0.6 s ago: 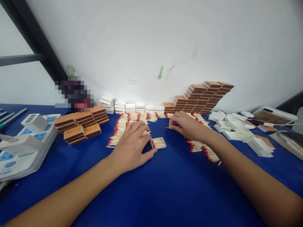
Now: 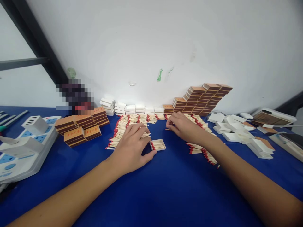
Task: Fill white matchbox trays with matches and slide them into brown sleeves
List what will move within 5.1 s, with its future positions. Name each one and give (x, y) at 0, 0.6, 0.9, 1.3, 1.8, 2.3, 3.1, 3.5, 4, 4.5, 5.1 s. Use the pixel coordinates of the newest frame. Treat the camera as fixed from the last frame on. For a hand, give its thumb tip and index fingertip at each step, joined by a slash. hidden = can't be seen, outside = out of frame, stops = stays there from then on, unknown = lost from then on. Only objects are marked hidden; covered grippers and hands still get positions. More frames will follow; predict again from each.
small bunch of matches: (168, 130) (164, 129) (167, 130) (166, 131) (163, 130) (157, 140) (157, 143) (157, 144) hidden hidden hidden
right hand: (168, 124)/(170, 128) (165, 127)/(166, 130) (169, 129)/(171, 130) (170, 131)/(173, 134) (166, 129)/(167, 130) (162, 138)/(164, 142) (161, 139)/(162, 143) (162, 138)/(162, 142) (157, 141)/(160, 141) (159, 143)/(161, 141) (170, 110)/(166, 107)

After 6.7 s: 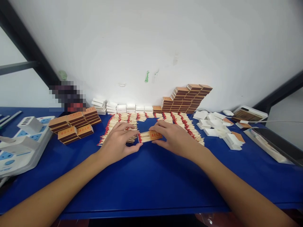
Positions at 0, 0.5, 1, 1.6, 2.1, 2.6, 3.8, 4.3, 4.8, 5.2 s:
brown matchbox sleeve: (155, 135) (144, 141) (141, 137) (98, 123) (97, 124) (97, 125) hidden (97, 125) stops
left hand: (141, 141)/(141, 134) (144, 149)/(142, 135) (140, 140)/(141, 132) (95, 125)/(89, 123) (103, 127)/(106, 124) (97, 126)/(99, 123) (125, 105)/(125, 106) (151, 157)/(155, 144) (147, 155)/(145, 148) (148, 156)/(148, 144)
right hand: (156, 140)/(150, 132) (147, 147)/(139, 135) (149, 140)/(138, 130) (156, 128)/(150, 120) (154, 129)/(150, 125) (155, 130)/(151, 128) (170, 115)/(168, 116) (168, 118)/(168, 121) (166, 117)/(165, 119) (162, 119)/(160, 120)

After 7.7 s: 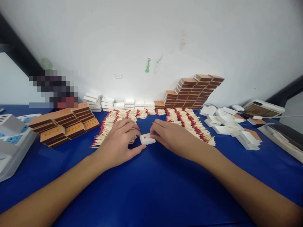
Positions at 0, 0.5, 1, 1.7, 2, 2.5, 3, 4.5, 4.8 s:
small bunch of matches: hidden (155, 124) (155, 124) (155, 124) (155, 124) (145, 137) hidden hidden hidden
right hand: (153, 134)/(155, 138) (158, 126)/(158, 128) (160, 124)/(160, 126) (160, 123)/(160, 125) (161, 123)/(161, 126) (153, 133)/(153, 137) (158, 124)/(158, 124) (156, 122)/(158, 125) (156, 121)/(157, 123)

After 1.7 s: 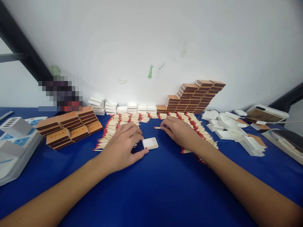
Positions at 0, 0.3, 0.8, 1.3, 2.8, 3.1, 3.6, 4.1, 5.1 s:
small bunch of matches: (158, 128) (157, 127) (148, 140) hidden hidden hidden hidden hidden hidden
small bunch of matches: hidden hidden hidden (157, 127) (152, 125) (152, 125) (152, 125) (150, 124) hidden
right hand: (163, 126)/(162, 129) (163, 127)/(164, 130) (155, 137)/(156, 141) (160, 128)/(160, 128) (159, 125)/(160, 128) (158, 125)/(160, 127) (156, 124)/(158, 126) (153, 124)/(154, 125) (159, 119)/(157, 120)

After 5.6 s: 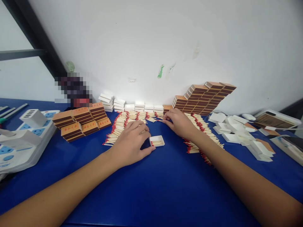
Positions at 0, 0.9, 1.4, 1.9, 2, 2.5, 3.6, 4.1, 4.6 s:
small bunch of matches: (161, 120) (161, 121) (160, 123) (156, 139) (155, 140) hidden hidden hidden hidden
right hand: (164, 120)/(165, 122) (163, 122)/(166, 124) (164, 122)/(166, 125) (160, 137)/(162, 140) (159, 137)/(160, 141) (161, 122)/(164, 124) (163, 119)/(163, 120) (163, 119)/(163, 121) (162, 120)/(162, 122)

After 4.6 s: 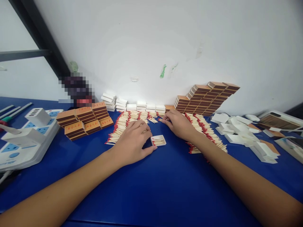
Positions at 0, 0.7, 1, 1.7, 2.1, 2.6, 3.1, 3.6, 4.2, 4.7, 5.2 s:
small bunch of matches: (162, 120) (156, 137) (157, 138) hidden hidden hidden hidden hidden hidden hidden hidden
small bunch of matches: hidden hidden hidden hidden hidden hidden hidden (157, 122) (163, 127) (163, 128) (160, 129)
right hand: (164, 120)/(164, 122) (160, 135)/(161, 139) (160, 137)/(161, 139) (153, 121)/(153, 123) (161, 123)/(162, 126) (159, 136)/(160, 139) (156, 126)/(157, 128) (158, 121)/(159, 123) (168, 127)/(170, 130) (168, 126)/(172, 130) (165, 127)/(167, 130)

